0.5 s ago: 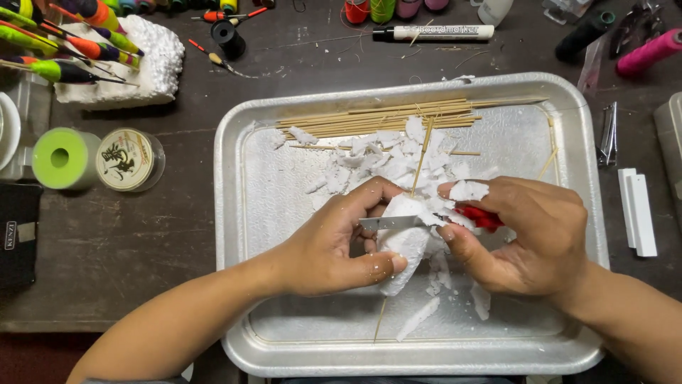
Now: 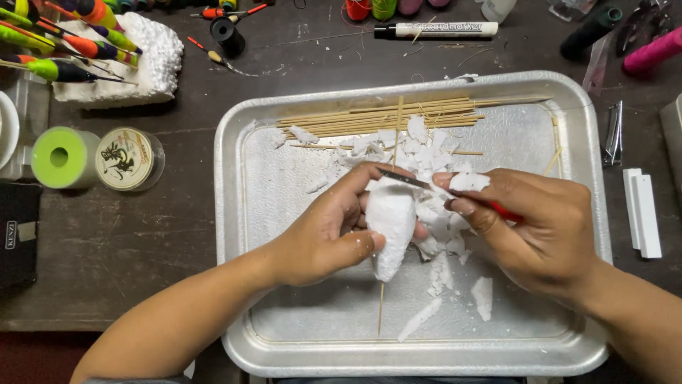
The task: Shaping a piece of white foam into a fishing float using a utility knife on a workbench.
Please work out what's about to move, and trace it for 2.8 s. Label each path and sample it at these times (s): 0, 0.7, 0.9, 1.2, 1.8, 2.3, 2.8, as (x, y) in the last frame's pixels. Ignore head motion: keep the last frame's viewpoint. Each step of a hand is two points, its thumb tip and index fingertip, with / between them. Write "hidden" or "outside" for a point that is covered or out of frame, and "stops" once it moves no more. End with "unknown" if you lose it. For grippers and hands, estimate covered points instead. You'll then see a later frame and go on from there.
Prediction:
white foam float on a bamboo skewer: (390, 228) (362, 183) (380, 187) (426, 184) (437, 185) (413, 199) (391, 182)
red utility knife: (475, 202) (499, 193) (499, 195) (490, 188) (486, 192) (471, 200) (493, 170)
left hand: (386, 238)/(408, 187) (356, 179)/(371, 144) (372, 204)/(372, 161) (385, 217)/(387, 166) (372, 177)/(385, 170) (434, 230)/(436, 184) (392, 180)/(398, 151)
right hand: (456, 206)/(458, 201) (443, 229)/(485, 229) (441, 237)/(433, 200) (447, 219)/(445, 197) (464, 199)/(454, 212) (434, 232)/(431, 219) (447, 185)/(443, 181)

